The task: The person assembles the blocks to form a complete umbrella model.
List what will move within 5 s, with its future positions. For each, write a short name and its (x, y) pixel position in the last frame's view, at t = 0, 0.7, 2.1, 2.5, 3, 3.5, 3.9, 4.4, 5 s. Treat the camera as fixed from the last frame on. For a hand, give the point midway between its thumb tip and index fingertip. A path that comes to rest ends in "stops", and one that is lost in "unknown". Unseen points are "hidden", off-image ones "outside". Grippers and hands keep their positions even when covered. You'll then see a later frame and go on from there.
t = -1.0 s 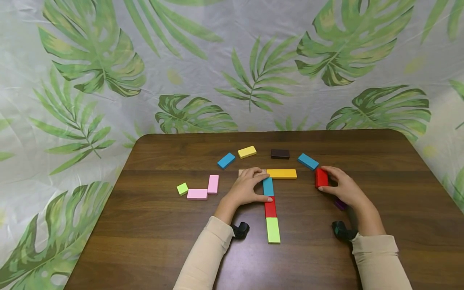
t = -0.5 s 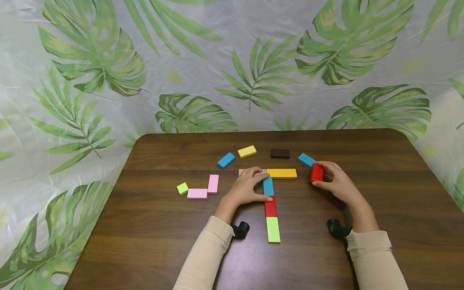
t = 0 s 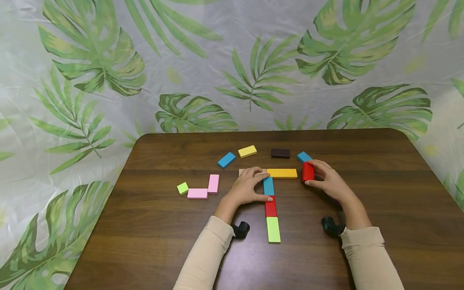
right hand: (308, 171) (305, 169) (300, 168) (304, 165) (309, 157) (312, 157) (312, 158) (314, 158) (311, 156)

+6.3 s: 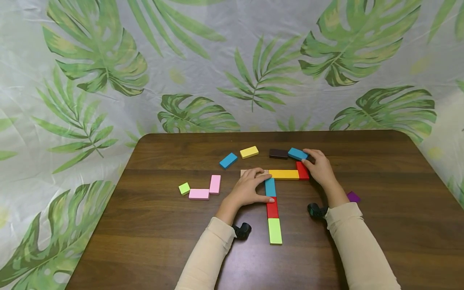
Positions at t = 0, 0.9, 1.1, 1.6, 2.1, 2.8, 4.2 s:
right hand: (305, 155) (302, 154) (302, 155) (302, 155) (302, 154) (287, 149) (281, 150)

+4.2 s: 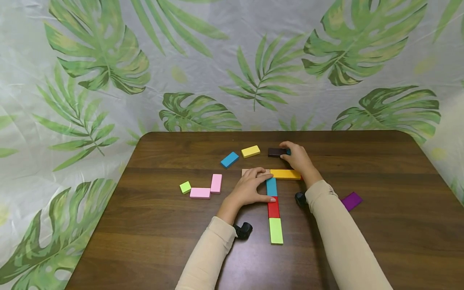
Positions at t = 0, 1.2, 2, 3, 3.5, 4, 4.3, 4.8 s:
right hand: (282, 150) (283, 147) (286, 148) (287, 146) (288, 145) (295, 136) (301, 139) (305, 154)

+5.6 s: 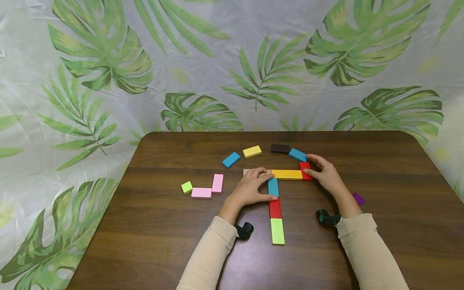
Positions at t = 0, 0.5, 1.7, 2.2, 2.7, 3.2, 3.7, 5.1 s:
pink block: (218, 184) (218, 184) (218, 184) (218, 184) (217, 183) (220, 180) (230, 179) (236, 170)
left hand: (278, 185) (273, 177) (237, 173) (228, 178) (224, 181) (226, 180) (236, 178) (241, 170)

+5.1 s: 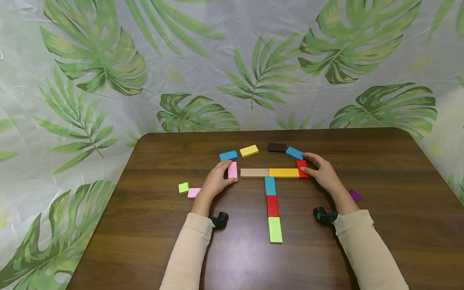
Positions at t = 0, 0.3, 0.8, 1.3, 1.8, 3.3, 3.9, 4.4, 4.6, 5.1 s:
left hand: (238, 169) (240, 168) (241, 168) (241, 168) (242, 167) (249, 151) (247, 152) (243, 151) stops

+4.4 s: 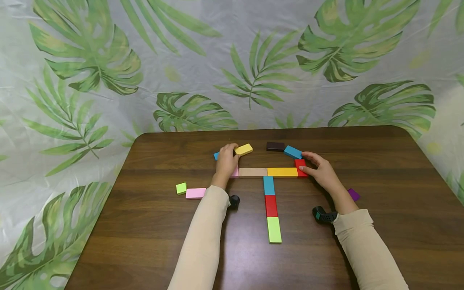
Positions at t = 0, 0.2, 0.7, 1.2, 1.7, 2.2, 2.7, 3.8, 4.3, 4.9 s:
left hand: (241, 150) (240, 150) (240, 151) (239, 151) (239, 153) (240, 154) (238, 153) (239, 167) (233, 157) (222, 156)

